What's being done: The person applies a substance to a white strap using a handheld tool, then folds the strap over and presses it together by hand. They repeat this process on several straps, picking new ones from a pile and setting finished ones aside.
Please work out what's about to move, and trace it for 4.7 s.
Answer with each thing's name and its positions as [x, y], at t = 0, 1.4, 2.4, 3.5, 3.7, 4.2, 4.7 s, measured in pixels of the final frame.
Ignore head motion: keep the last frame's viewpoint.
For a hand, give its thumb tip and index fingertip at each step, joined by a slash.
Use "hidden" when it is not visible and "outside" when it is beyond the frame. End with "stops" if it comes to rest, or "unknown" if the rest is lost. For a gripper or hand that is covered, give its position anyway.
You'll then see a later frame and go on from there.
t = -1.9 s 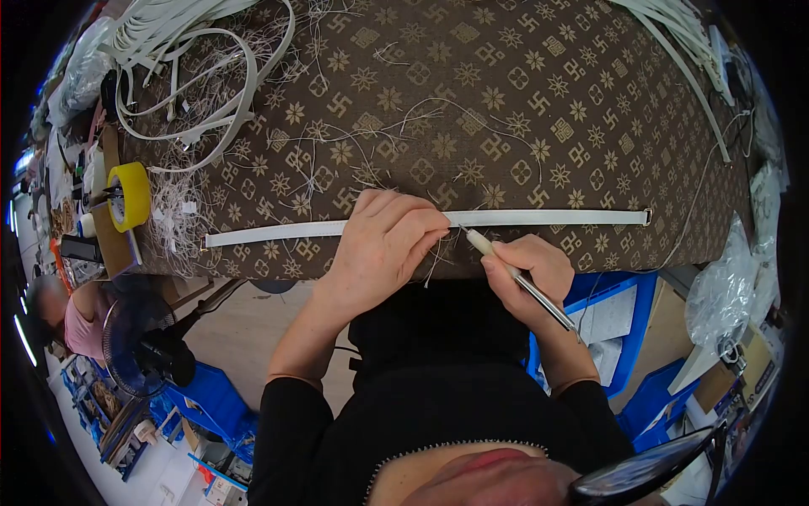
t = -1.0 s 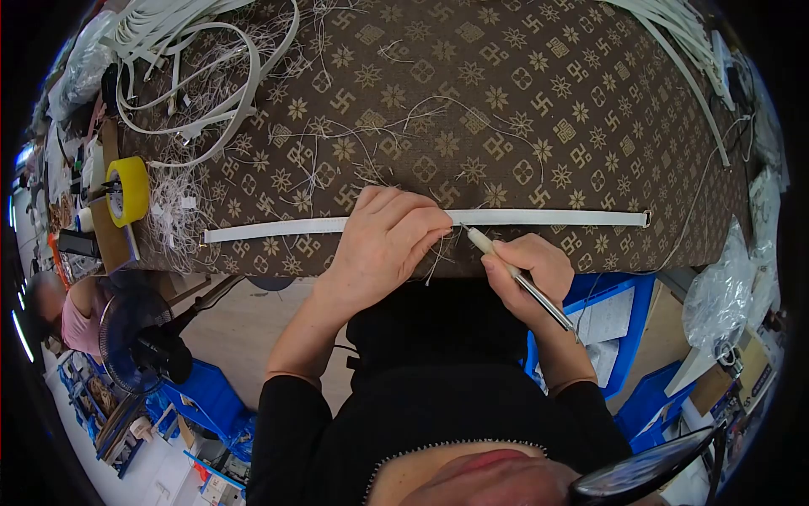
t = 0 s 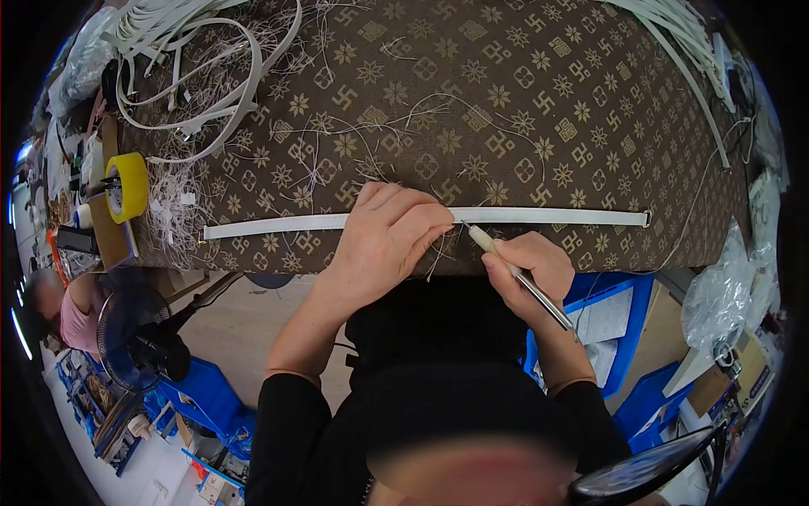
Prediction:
pen-shaped metal tool with cream tip: [517, 272] [544, 268] [567, 217] [557, 217] [546, 232] [530, 240] [528, 239]
left hand: [443, 229]/[444, 219] [426, 243]/[420, 200] [465, 237]/[455, 190] [444, 222]/[444, 210] [440, 220]/[440, 207] [441, 215]/[441, 207] [442, 213]/[442, 204]
right hand: [479, 257]/[497, 244] [510, 256]/[525, 242] [547, 195]/[542, 186] [533, 203]/[533, 191] [514, 218]/[519, 204] [490, 227]/[502, 216] [489, 226]/[500, 216]

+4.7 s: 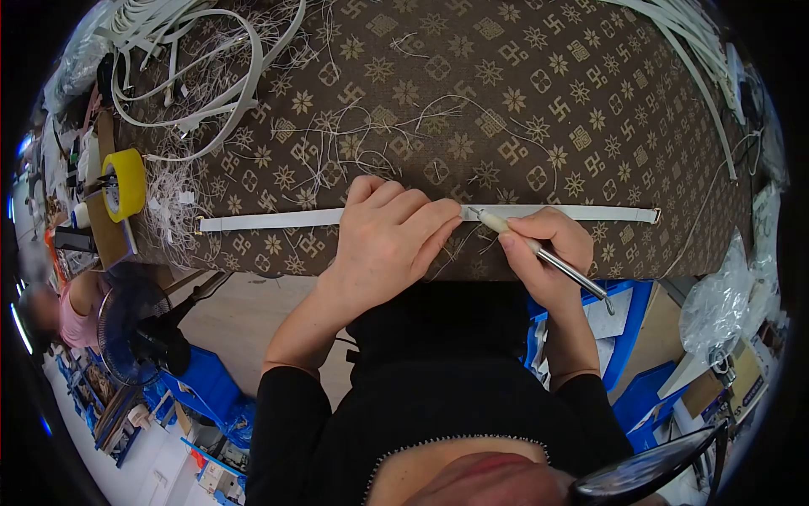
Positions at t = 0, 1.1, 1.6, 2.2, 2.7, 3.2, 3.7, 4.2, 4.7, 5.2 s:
pen-shaped metal tool with cream tip: [537, 250] [536, 250] [536, 250] [536, 250] [535, 250] [535, 251] [561, 241] [565, 251] [692, 228] hidden
white strap with metal end rings: [432, 213] [431, 214] [431, 213] [431, 213] [431, 212] [431, 212] [423, 214] [412, 237] [426, 217] hidden
left hand: [450, 220]/[451, 212] [448, 215]/[449, 208] [450, 215]/[450, 209] [451, 215]/[451, 210] [452, 216]/[449, 209] [452, 215]/[449, 209] [396, 229]/[380, 190] [444, 242]/[428, 238] [258, 255]/[260, 234] outside
right hand: [498, 235]/[510, 226] [495, 236]/[508, 227] [495, 236]/[508, 226] [497, 237]/[511, 228] [496, 237]/[509, 228] [495, 238]/[509, 229] [530, 226]/[535, 218] [553, 224]/[558, 195] [693, 182]/[696, 167] unknown

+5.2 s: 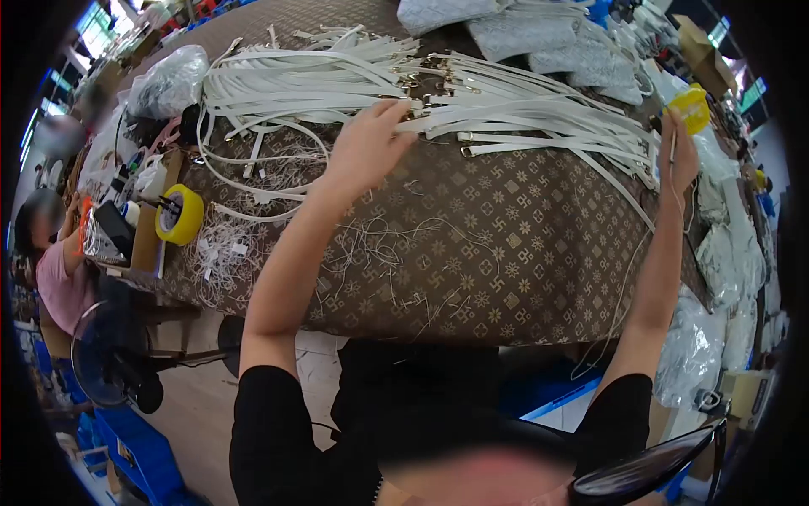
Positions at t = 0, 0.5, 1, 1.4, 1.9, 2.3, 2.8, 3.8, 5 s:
pen-shaped metal tool with cream tip: [673, 145] [633, 219] [504, 253] [607, 281] [571, 274] [589, 285] [531, 279] [565, 262] [494, 285]
white strap with gold buckle: [316, 139] [304, 133] [298, 133] [413, 242] [409, 280] [433, 270] [452, 313] [489, 289] [473, 279]
left hand: [416, 135]/[411, 115] [307, 209]/[299, 186] [382, 197]/[393, 178] [243, 189]/[257, 168] [228, 246]/[230, 244] [323, 277]/[322, 258] [382, 304]/[379, 280] [392, 294]/[394, 283] [414, 290]/[414, 284]
right hand: [669, 123]/[673, 113] [623, 185]/[624, 170] [508, 236]/[492, 210] [602, 258]/[598, 246] [559, 251]/[562, 242] [597, 280]/[581, 260] [536, 267]/[515, 257] [570, 247]/[546, 237] [469, 288]/[469, 273]

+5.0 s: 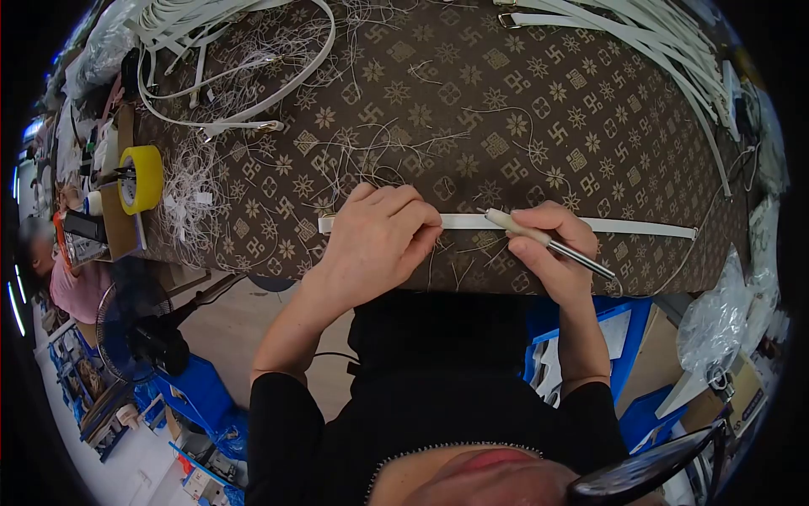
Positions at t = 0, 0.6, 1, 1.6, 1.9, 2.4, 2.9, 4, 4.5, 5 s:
pen-shaped metal tool with cream tip: [549, 242] [522, 262] [520, 261] [519, 263] [519, 262] [542, 248] [554, 239] [518, 270] stops
right hand: [511, 239]/[514, 216] [482, 253]/[493, 242] [478, 250]/[490, 239] [481, 252]/[489, 241] [479, 252]/[488, 240] [504, 238]/[511, 226] [518, 227]/[525, 212] [483, 256]/[493, 240] stops

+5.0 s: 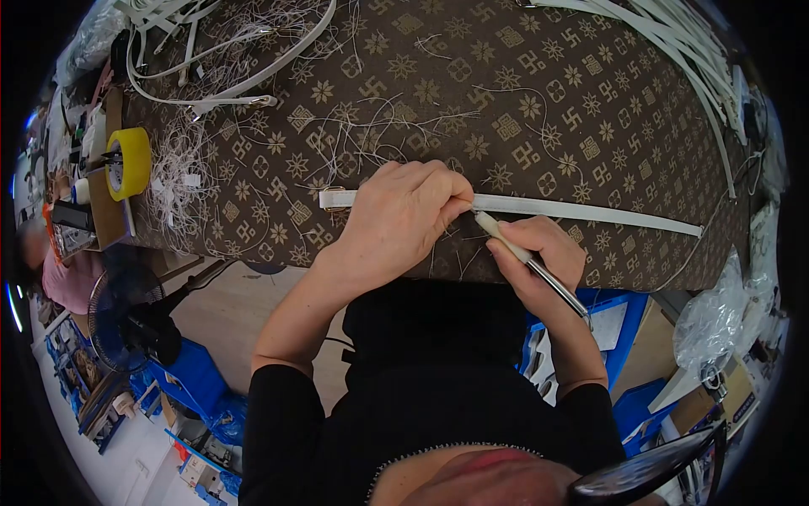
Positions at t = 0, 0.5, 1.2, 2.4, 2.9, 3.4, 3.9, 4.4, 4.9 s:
pen-shaped metal tool with cream tip: [528, 261] [527, 259] [526, 257] [501, 259] [500, 259] [500, 258] [500, 259] [538, 248] [563, 249]
white strap with gold buckle: [520, 204] [519, 205] [517, 206] [510, 210] [507, 209] [507, 208] [506, 209] [507, 210] [512, 222]

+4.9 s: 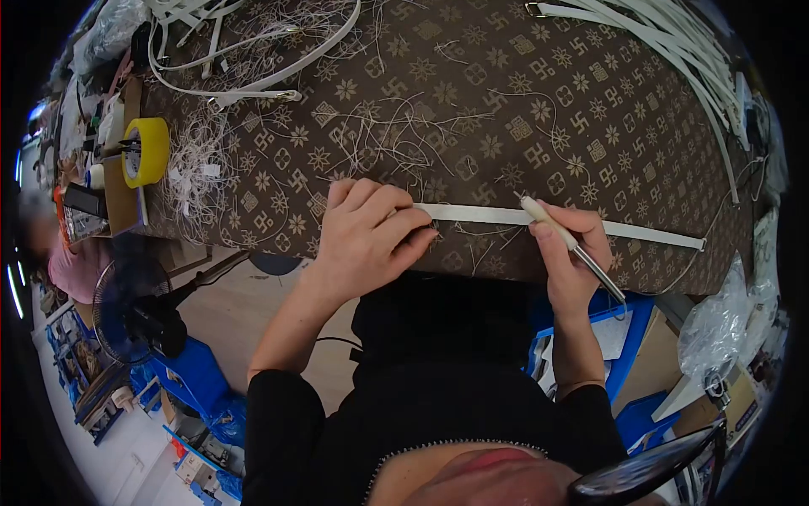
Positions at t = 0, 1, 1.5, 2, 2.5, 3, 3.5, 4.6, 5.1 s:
pen-shaped metal tool with cream tip: [571, 244] [535, 257] [535, 257] [535, 258] [538, 258] [545, 255] [543, 256] [508, 254] [521, 255]
left hand: [419, 229]/[421, 219] [451, 220]/[456, 213] [452, 217]/[456, 211] [454, 219]/[455, 211] [446, 211]/[443, 201] [424, 235]/[418, 219] [435, 229]/[427, 219] stops
right hand: [538, 226]/[549, 207] [496, 243]/[510, 230] [497, 242]/[508, 230] [495, 243]/[508, 229] [497, 244]/[510, 230] [503, 243]/[516, 230] [496, 243]/[510, 229] [471, 243]/[480, 229] unknown

